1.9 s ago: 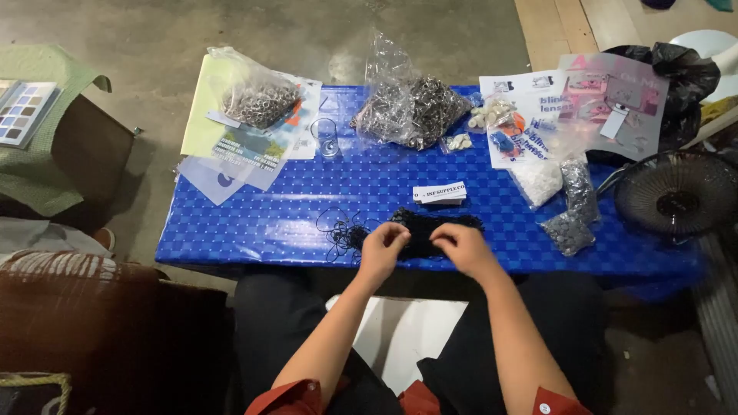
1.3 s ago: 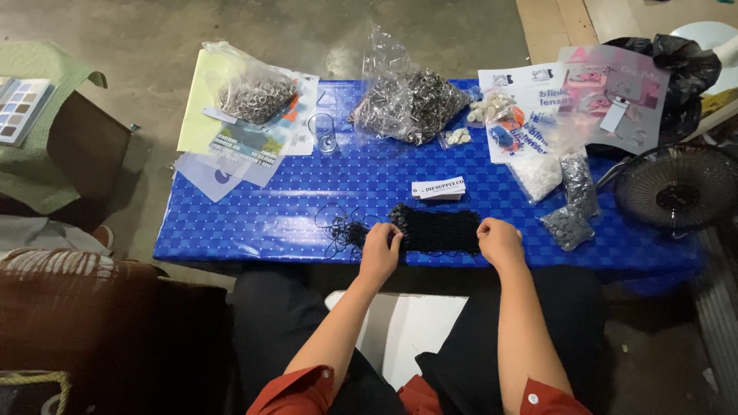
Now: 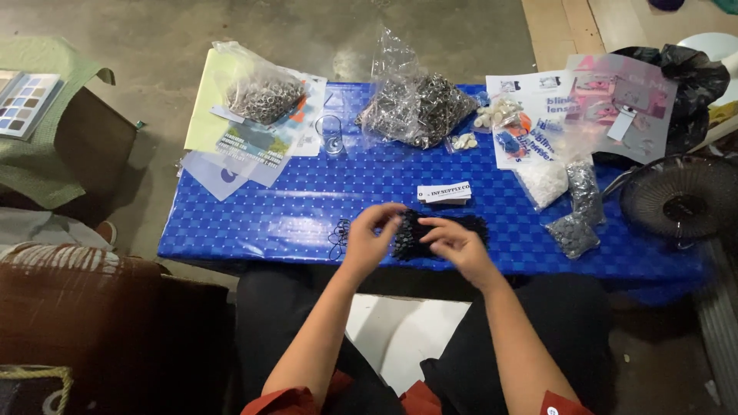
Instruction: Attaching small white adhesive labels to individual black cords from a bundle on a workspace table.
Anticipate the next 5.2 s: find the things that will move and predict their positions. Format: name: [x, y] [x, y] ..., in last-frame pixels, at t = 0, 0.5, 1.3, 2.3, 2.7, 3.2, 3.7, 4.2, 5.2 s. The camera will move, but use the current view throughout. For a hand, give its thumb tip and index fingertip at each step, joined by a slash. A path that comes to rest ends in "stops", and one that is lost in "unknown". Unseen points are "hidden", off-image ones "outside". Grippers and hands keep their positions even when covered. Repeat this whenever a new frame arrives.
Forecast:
single black cord: [411, 218] [411, 227] [446, 243] hidden hidden hidden hidden hidden hidden
single black cord: hidden hidden hidden hidden [355, 224] [391, 235] [399, 213] [444, 211] hidden
left hand: [399, 219]/[403, 209] [389, 209]/[390, 197] [405, 245]/[404, 243] [345, 225]/[345, 222] [349, 222]/[351, 219] [394, 239]/[394, 234] [356, 209]/[357, 206] [400, 213]/[402, 209] [346, 224]/[354, 218]
right hand: [430, 247]/[422, 241] [439, 244]/[432, 246] [489, 244]/[484, 242] [486, 242]/[485, 239] [476, 222]/[475, 220] [389, 266]/[380, 248] [440, 226]/[434, 219] [488, 216]/[485, 207] [489, 220]/[486, 216]

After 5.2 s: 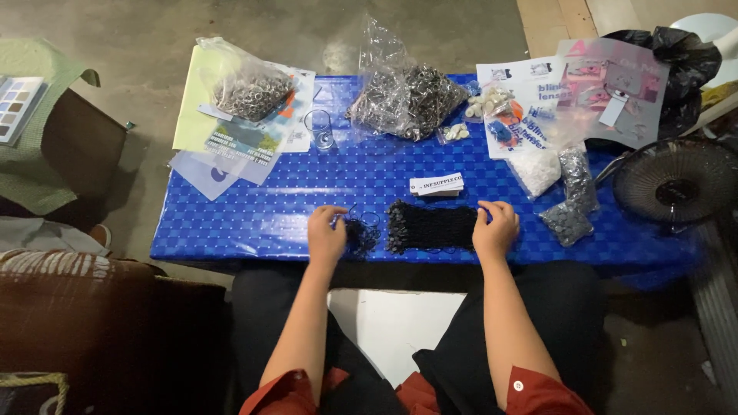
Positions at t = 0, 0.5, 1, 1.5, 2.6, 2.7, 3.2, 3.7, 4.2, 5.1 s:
single black cord: hidden hidden [347, 222] [380, 226] [431, 207] [430, 208] [432, 207] [432, 208] hidden hidden
left hand: [339, 220]/[346, 214] [333, 238]/[334, 234] [340, 219]/[342, 215] [376, 224]/[377, 221] [393, 208]/[393, 205] [393, 209]/[392, 206] [394, 210]/[395, 206] [394, 211]/[395, 207] [367, 211]/[371, 204] [373, 235]/[374, 232]
right hand: [482, 211]/[480, 207] [483, 211]/[479, 207] [461, 212]/[452, 211] [383, 252]/[376, 235] [468, 210]/[466, 207] [466, 211]/[465, 207] [469, 212]/[466, 208] [471, 213]/[466, 211] [480, 210]/[472, 208] [443, 217]/[436, 215]

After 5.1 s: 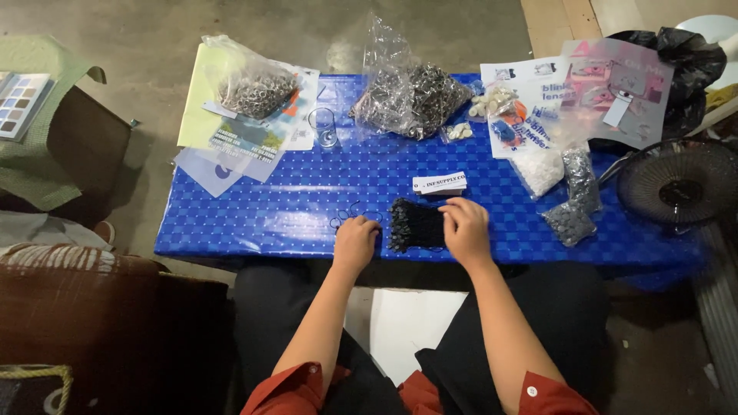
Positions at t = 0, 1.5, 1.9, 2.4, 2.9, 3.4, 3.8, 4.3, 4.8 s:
single black cord: hidden [383, 233] [375, 226] [347, 216] [395, 231] [444, 227] [438, 235] hidden hidden
left hand: [376, 232]/[377, 229] [383, 237]/[384, 234] [371, 220]/[378, 218] [332, 205]/[340, 202] [389, 225]/[397, 223] [401, 230]/[405, 225] [395, 236]/[397, 230] [372, 234]/[373, 228] [372, 233]/[374, 227]
right hand: [447, 214]/[440, 213] [386, 256]/[381, 245] [388, 257]/[375, 235] [388, 258]/[375, 235] [401, 240]/[397, 234] [492, 223]/[485, 219] [479, 235]/[476, 234] [477, 228]/[474, 228] [478, 224]/[474, 222]

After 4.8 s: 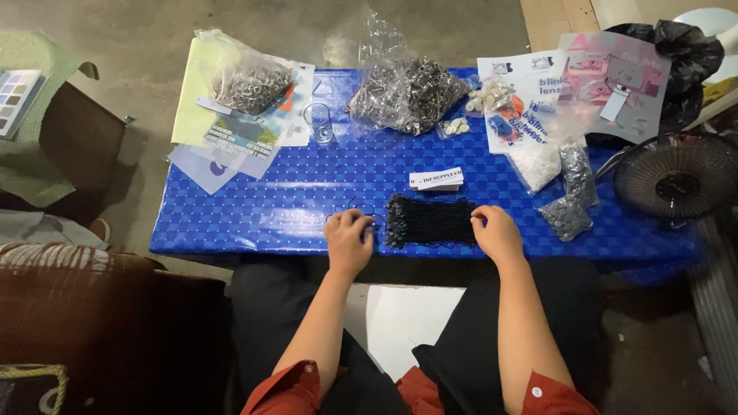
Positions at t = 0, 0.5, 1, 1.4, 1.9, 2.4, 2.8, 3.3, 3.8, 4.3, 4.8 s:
tangled clump of black cords: [355, 221] [355, 221] [355, 221] [355, 221] [355, 221] [355, 221] [355, 221] [355, 221] [348, 224] [323, 214] [322, 214]
single black cord: hidden hidden [379, 215] [362, 208] [360, 207] [415, 217] [439, 204] hidden hidden hidden hidden
left hand: [368, 230]/[371, 224] [374, 218]/[373, 218] [377, 212]/[381, 212] [354, 199]/[360, 195] [349, 198]/[358, 196] [401, 207]/[407, 201] [395, 205]/[402, 201] [379, 219]/[379, 204] [345, 222]/[346, 215] [319, 209]/[328, 195] [315, 204]/[323, 194]
right hand: [475, 221]/[471, 218] [446, 213]/[438, 212] [392, 244]/[381, 224] [395, 241]/[385, 214] [398, 235]/[388, 213] [431, 226]/[428, 221] [482, 208]/[479, 205] [476, 213]/[478, 207] stops

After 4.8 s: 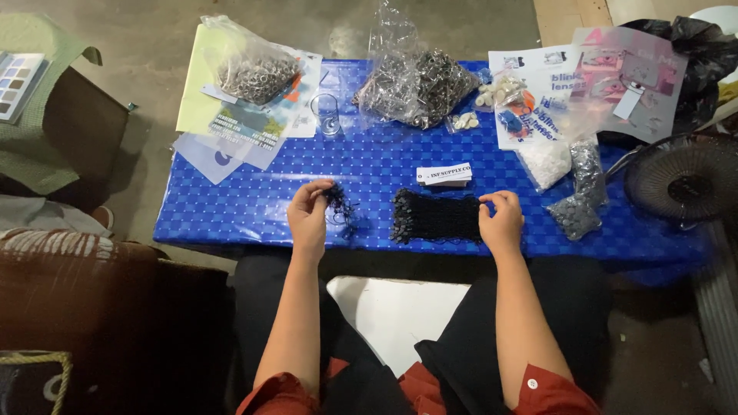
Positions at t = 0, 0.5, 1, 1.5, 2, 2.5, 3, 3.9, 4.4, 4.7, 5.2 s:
tangled clump of black cords: [338, 207] [358, 209] stops
single black cord: hidden hidden hidden [391, 222] [366, 211] [428, 200] [448, 200] hidden hidden hidden hidden
single black cord: hidden hidden hidden hidden hidden hidden hidden hidden hidden [380, 215] [413, 228]
left hand: [322, 196]/[330, 186] [328, 193]/[332, 183] [358, 202]/[356, 184] [372, 217]/[396, 210] [348, 194]/[356, 190] [385, 210]/[387, 209] [405, 200]/[409, 200] [334, 185]/[328, 185] [331, 186]/[333, 183] [375, 225]/[383, 209] [388, 239]/[401, 223]
right hand: [484, 207]/[481, 202] [482, 207]/[479, 203] [445, 208]/[437, 205] [390, 243]/[386, 231] [383, 248]/[377, 231] [471, 200]/[468, 200] [491, 206]/[484, 206] [482, 203]/[477, 200] [478, 196]/[468, 194] [410, 228]/[407, 204] [425, 229]/[420, 237]

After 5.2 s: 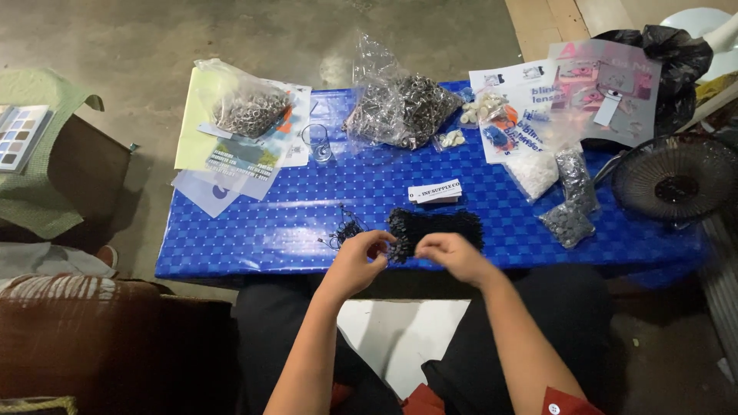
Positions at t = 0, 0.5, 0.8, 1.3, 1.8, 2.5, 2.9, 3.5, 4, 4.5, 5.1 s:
single black cord: [406, 246] [436, 213] [436, 212] [457, 210] [460, 213] [433, 212] hidden hidden hidden hidden hidden
left hand: [382, 259]/[393, 242] [388, 226]/[394, 218] [392, 224]/[397, 217] [457, 230]/[460, 200] [423, 223]/[427, 222] [391, 218]/[394, 215] [374, 218]/[378, 213] [339, 229]/[337, 227] [340, 215]/[339, 212] [372, 244]/[372, 241] [382, 247]/[386, 241]
right hand: [418, 246]/[415, 254] [480, 215]/[476, 219] [479, 215]/[476, 219] [470, 209]/[465, 212] [501, 200]/[495, 203] [475, 213]/[473, 214] [479, 212]/[479, 211] [482, 212]/[477, 213] [482, 213]/[476, 214] [394, 256]/[383, 252] [378, 274]/[370, 251]

